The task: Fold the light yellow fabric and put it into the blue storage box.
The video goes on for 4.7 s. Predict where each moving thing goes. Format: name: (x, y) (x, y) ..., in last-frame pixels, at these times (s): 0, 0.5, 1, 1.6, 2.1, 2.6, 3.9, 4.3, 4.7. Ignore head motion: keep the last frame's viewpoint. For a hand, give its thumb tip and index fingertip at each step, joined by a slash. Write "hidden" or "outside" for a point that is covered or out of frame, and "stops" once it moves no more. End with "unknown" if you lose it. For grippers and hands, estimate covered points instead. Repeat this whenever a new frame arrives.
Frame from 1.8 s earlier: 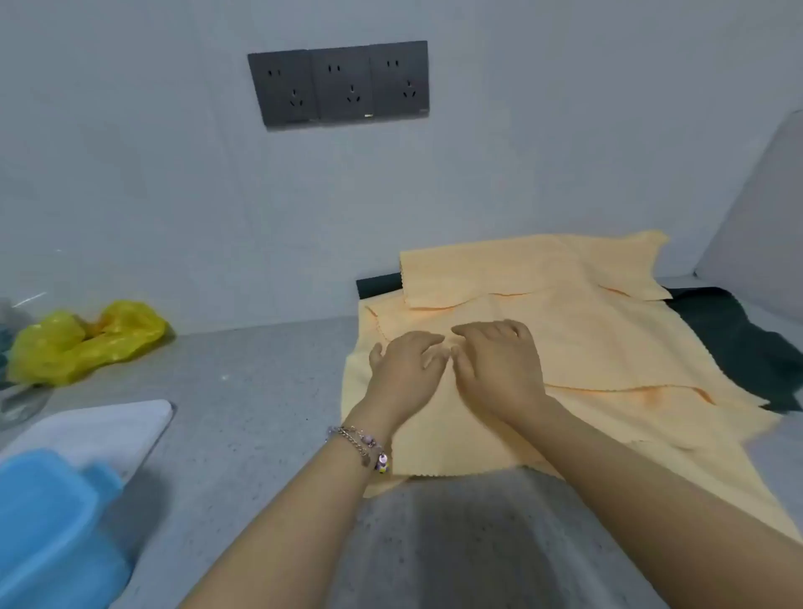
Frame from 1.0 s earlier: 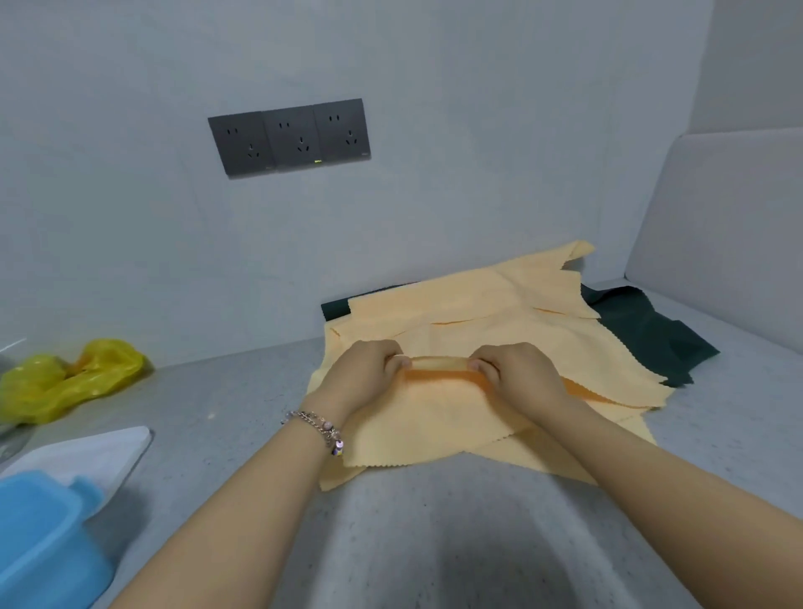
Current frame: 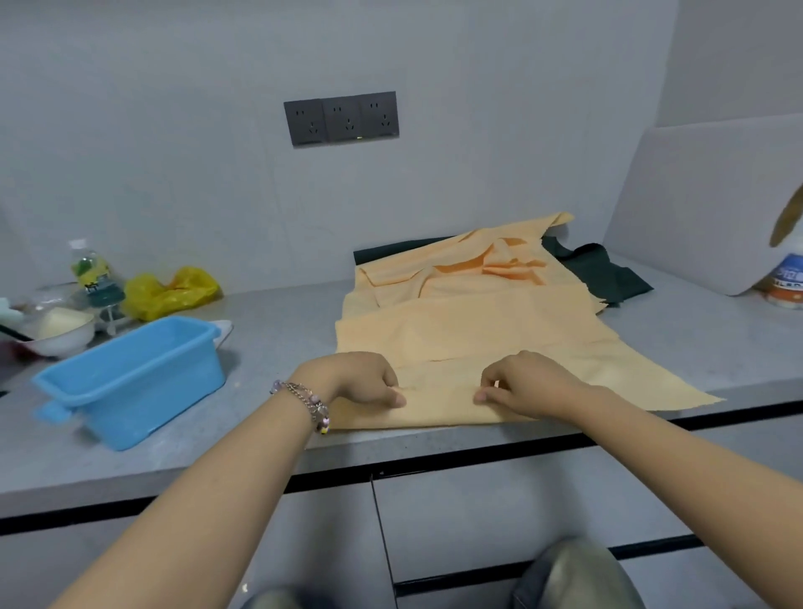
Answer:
light yellow fabric: (483, 358) (479, 348) (481, 358) (479, 361) (479, 370) (481, 373) (475, 353) (469, 364) (464, 396)
left hand: (401, 398)/(374, 388) (401, 370)/(389, 375) (423, 366)/(413, 356) (410, 368)/(412, 371) (412, 381)/(410, 386) (436, 388)/(437, 379) (403, 308)/(391, 312) (402, 331)/(399, 336) (382, 348)/(380, 351)
right hand: (471, 391)/(484, 396) (467, 350)/(478, 352) (476, 353)/(475, 350) (473, 349)/(472, 357) (482, 363)/(481, 370) (476, 389)/(486, 371) (465, 306)/(471, 310) (468, 326)/(470, 330) (452, 346)/(457, 350)

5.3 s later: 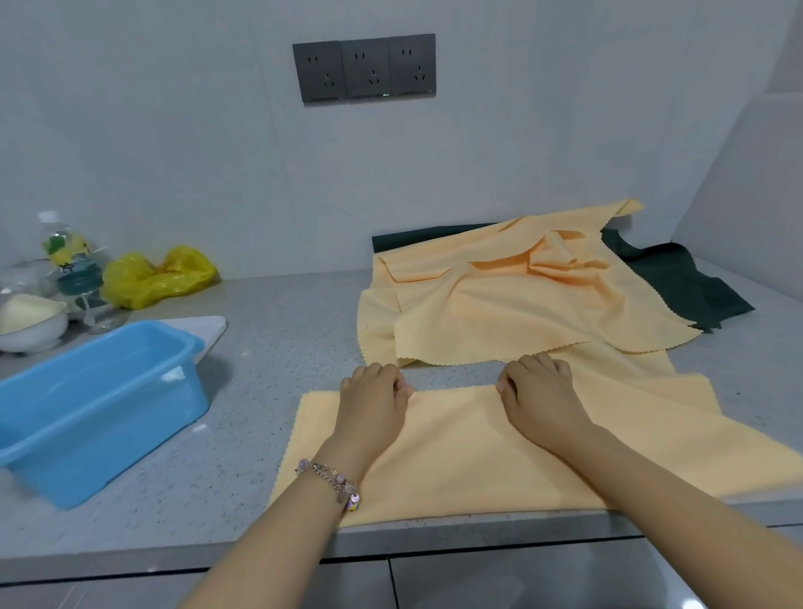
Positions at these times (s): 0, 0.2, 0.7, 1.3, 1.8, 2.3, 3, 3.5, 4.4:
light yellow fabric: (502, 450) (499, 448) (506, 451) (509, 442) (510, 441) (507, 447) (516, 442) (525, 441) (558, 437)
left hand: (404, 380)/(402, 389) (402, 377)/(402, 388) (470, 393)/(476, 377) (472, 406)/(477, 373) (476, 408)/(480, 374) (506, 418)/(500, 380) (401, 421)/(398, 388) (348, 403)/(330, 399) (412, 338)/(402, 334)
right hand: (503, 372)/(502, 378) (502, 377)/(504, 382) (501, 375)/(501, 381) (552, 387)/(576, 385) (610, 375)/(626, 374) (517, 407)/(504, 374) (429, 416)/(415, 389) (417, 420)/(412, 386) (428, 497)/(430, 398)

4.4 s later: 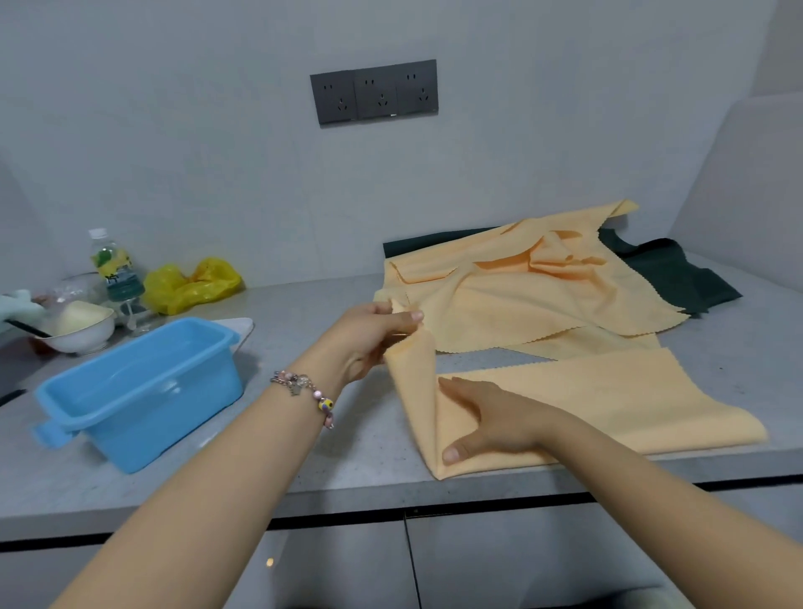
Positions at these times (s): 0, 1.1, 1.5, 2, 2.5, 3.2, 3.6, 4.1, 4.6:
light yellow fabric: (552, 402) (583, 412) (555, 418) (567, 413) (566, 405) (549, 370) (555, 423) (547, 419) (546, 416)
left hand: (423, 320)/(414, 317) (488, 392)/(500, 371) (495, 395)/(496, 399) (522, 388)/(532, 383) (514, 365)/(500, 358) (498, 351)/(500, 343) (488, 340)/(498, 370) (505, 369)/(496, 348) (508, 362)/(513, 355)
right hand: (440, 456)/(440, 377) (546, 421)/(522, 387) (564, 414)/(539, 393) (595, 411)/(609, 389) (616, 392)/(626, 400) (604, 351)/(596, 349) (588, 364)/(589, 373) (577, 380)/(577, 366) (577, 374)/(568, 374)

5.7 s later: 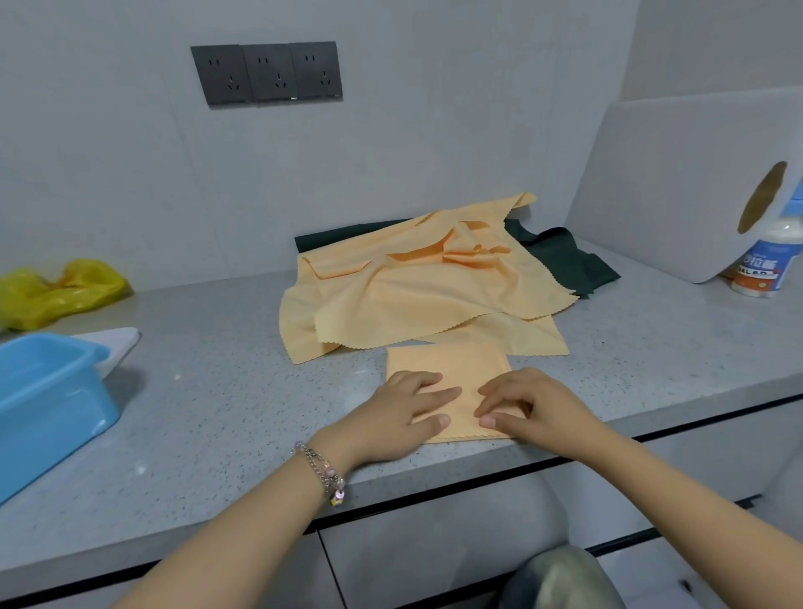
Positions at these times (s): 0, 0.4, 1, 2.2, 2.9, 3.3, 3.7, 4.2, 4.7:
light yellow fabric: (452, 389) (454, 389) (452, 387) (440, 382) (264, 330) (118, 312) (11, 352) (72, 348) (170, 320)
blue storage box: (48, 408) (48, 408) (48, 408) (48, 408) (48, 408) (48, 408) (48, 408) outside (131, 355)
left hand: (448, 414)/(462, 386) (456, 442)/(466, 398) (411, 376)/(393, 403) (395, 357)/(387, 352) (198, 317)/(201, 309) (24, 317)/(46, 318) outside outside/(3, 358) (138, 312)/(120, 318)
right hand: (478, 420)/(474, 413) (481, 422)/(477, 422) (491, 382)/(511, 395) (478, 347)/(496, 341) (312, 284)/(314, 286) (182, 286)/(179, 260) (67, 316)/(87, 293) (140, 312)/(143, 294) (225, 291)/(211, 281)

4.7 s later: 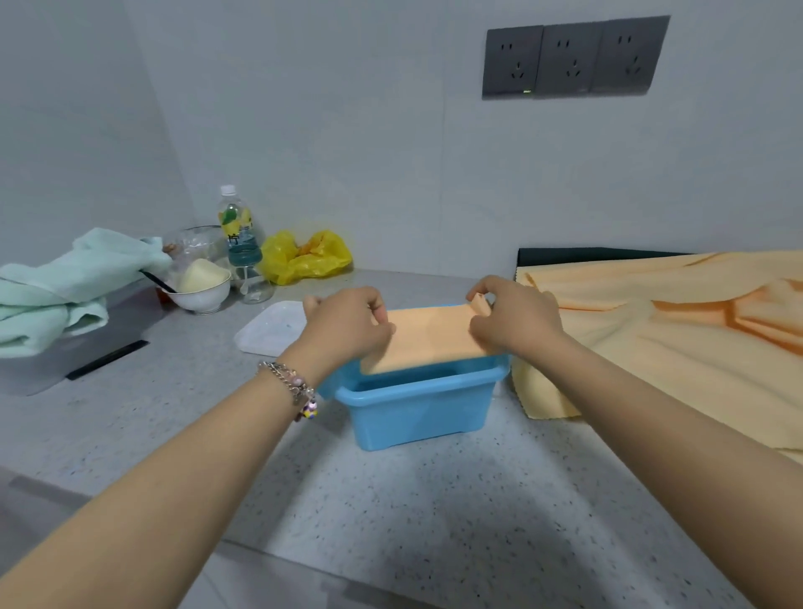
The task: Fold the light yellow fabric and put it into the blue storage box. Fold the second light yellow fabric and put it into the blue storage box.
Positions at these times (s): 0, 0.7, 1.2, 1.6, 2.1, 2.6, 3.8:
light yellow fabric: (429, 338) (412, 365) (412, 379) (412, 379) (417, 365) stops
light yellow fabric: (684, 333) (684, 333) (684, 333) (684, 333) (684, 333) (775, 352) (751, 412)
left hand: (395, 317)/(381, 320) (378, 347)/(379, 354) (378, 359)/(380, 373) (393, 344)/(392, 358) (432, 313)/(432, 333) (596, 357)/(601, 380) (654, 476)/(641, 489)
right hand: (479, 315)/(466, 299) (435, 363)/(436, 333) (429, 344)/(422, 349) (425, 348)/(419, 358) (460, 316)/(440, 319) (627, 373)/(600, 360) (707, 512)/(694, 473)

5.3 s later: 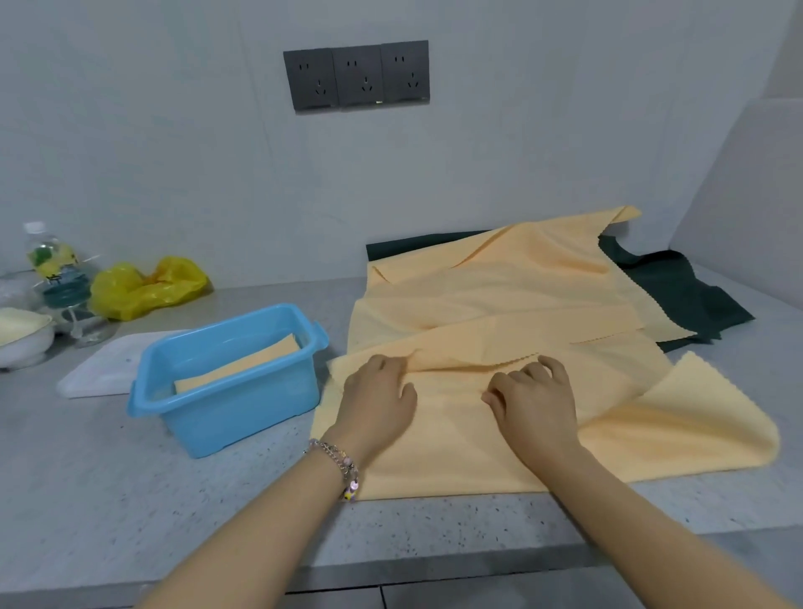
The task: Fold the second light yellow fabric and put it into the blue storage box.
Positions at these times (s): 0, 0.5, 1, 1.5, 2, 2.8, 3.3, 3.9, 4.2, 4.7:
light yellow fabric: (514, 402) (512, 392) (507, 393) (499, 376) (499, 379) (497, 382) (502, 386) (497, 390) (501, 388) (514, 403)
left hand: (407, 378)/(406, 355) (417, 325)/(399, 292) (440, 387)/(432, 395) (430, 365)/(424, 371) (425, 361)/(426, 365) (476, 382)/(472, 362) (440, 326)/(448, 321) (440, 294)/(433, 284) (453, 313)/(455, 297) (455, 448)/(465, 442)
right hand: (496, 403)/(506, 403) (491, 401)/(501, 402) (487, 392)/(497, 399) (533, 364)/(532, 370) (540, 367)/(537, 375) (605, 365)/(587, 355) (493, 385)/(488, 370) (493, 387)/(489, 370) (509, 368)/(513, 330) (530, 429)/(526, 390)

